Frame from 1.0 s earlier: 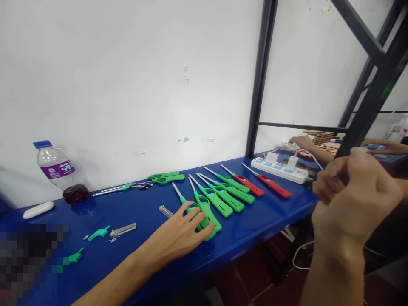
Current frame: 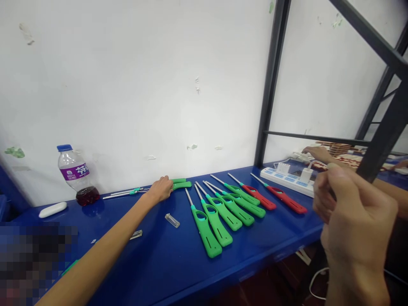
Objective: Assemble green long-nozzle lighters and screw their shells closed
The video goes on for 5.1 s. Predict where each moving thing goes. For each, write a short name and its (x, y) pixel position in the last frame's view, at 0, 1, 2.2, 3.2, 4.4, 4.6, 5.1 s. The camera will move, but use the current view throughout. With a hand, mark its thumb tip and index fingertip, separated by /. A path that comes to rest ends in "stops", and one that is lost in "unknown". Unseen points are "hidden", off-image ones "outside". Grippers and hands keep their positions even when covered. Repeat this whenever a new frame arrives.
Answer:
green lighter shell half: (167, 200) (167, 260) (162, 271) (159, 273) (155, 269) (157, 268) (154, 277)
green lighter shell half: (168, 196) (168, 251) (122, 269) (97, 276) stops
metal nozzle tube with teal collar and wires: (131, 193) (131, 193) (131, 193) (131, 193) (132, 193) (128, 190) (116, 292)
right hand: (327, 166)/(321, 194) (212, 189)/(212, 190) (183, 233)/(177, 238) (165, 265)/(164, 250) (171, 273)/(166, 259) (174, 271)/(166, 260) (177, 267)/(162, 264)

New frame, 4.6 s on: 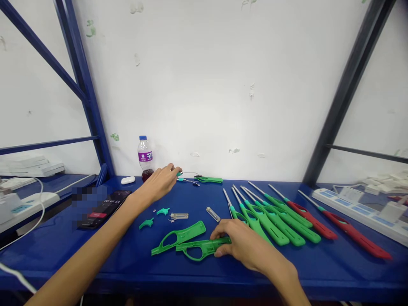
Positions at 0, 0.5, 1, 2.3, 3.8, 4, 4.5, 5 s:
green lighter shell half: (204, 247) (202, 253) (206, 256) (205, 257) (205, 253) stops
metal nozzle tube with teal collar and wires: (180, 177) (172, 252) (173, 253) (174, 254) (182, 247) stops
left hand: (178, 181)/(181, 175) (163, 255)/(179, 246) (160, 257)/(179, 245) (172, 254)/(181, 255) (171, 247)/(191, 244) (171, 245)/(193, 244) (174, 242)/(190, 248) (168, 244)/(191, 247)
right hand: (218, 256)/(212, 244) (221, 253)/(207, 246) (223, 262)/(214, 245) (216, 259)/(209, 264) (215, 261)/(209, 258) stops

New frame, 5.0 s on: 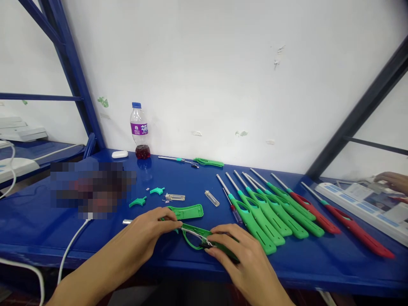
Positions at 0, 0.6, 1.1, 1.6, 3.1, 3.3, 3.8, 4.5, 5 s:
metal nozzle tube with teal collar and wires: (177, 227) (176, 229) (174, 230) (172, 229) (171, 232) (170, 231) (171, 232) (175, 234) (169, 233)
left hand: (160, 225)/(185, 229) (163, 224)/(184, 233) (164, 227)/(184, 230) (169, 228)/(181, 230) (171, 231)/(178, 247) (168, 233)/(183, 242) (167, 231)/(178, 240) (166, 228)/(178, 239) (185, 236)/(197, 231)
right hand: (211, 247)/(205, 243) (216, 243)/(206, 240) (215, 243)/(206, 241) (216, 241)/(208, 239) (219, 241)/(213, 246) (219, 241)/(213, 246) (219, 241)/(215, 246) (219, 242)/(213, 241) (215, 246)/(214, 248)

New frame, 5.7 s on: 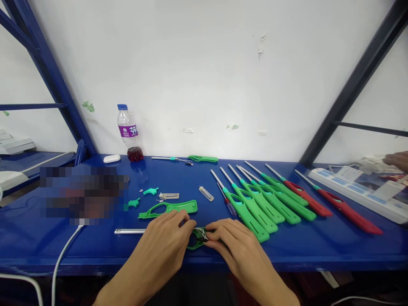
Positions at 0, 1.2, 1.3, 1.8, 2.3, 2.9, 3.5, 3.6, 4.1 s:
left hand: (182, 228)/(193, 231) (182, 220)/(193, 230) (182, 220)/(193, 231) (189, 234)/(198, 234) (187, 228)/(195, 233) (162, 229)/(172, 228) (163, 223)/(169, 227) (164, 212)/(169, 215) (185, 191)/(192, 191)

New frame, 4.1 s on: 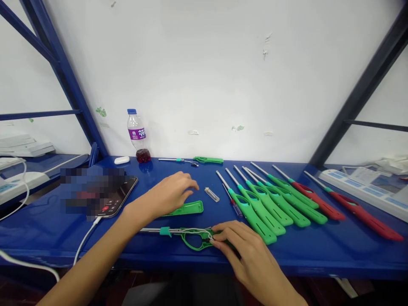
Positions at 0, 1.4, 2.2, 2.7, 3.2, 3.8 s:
teal plastic trigger: hidden (142, 201) (170, 220) (196, 236) (203, 238) (203, 236)
left hand: (191, 192)/(198, 192) (152, 197)/(155, 197) (155, 216)/(174, 212) (179, 232)/(194, 229) (193, 232)/(201, 234) (187, 229)/(200, 232)

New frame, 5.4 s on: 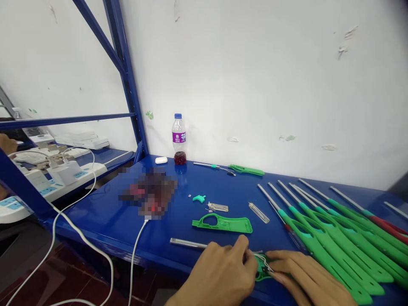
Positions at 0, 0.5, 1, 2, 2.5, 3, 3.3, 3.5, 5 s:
left hand: (237, 268)/(249, 252) (233, 258)/(253, 255) (225, 256)/(251, 253) (226, 250)/(252, 252) (225, 249)/(250, 254) (224, 236)/(239, 239) (199, 211)/(203, 199) (201, 210)/(203, 200) (209, 205)/(208, 208)

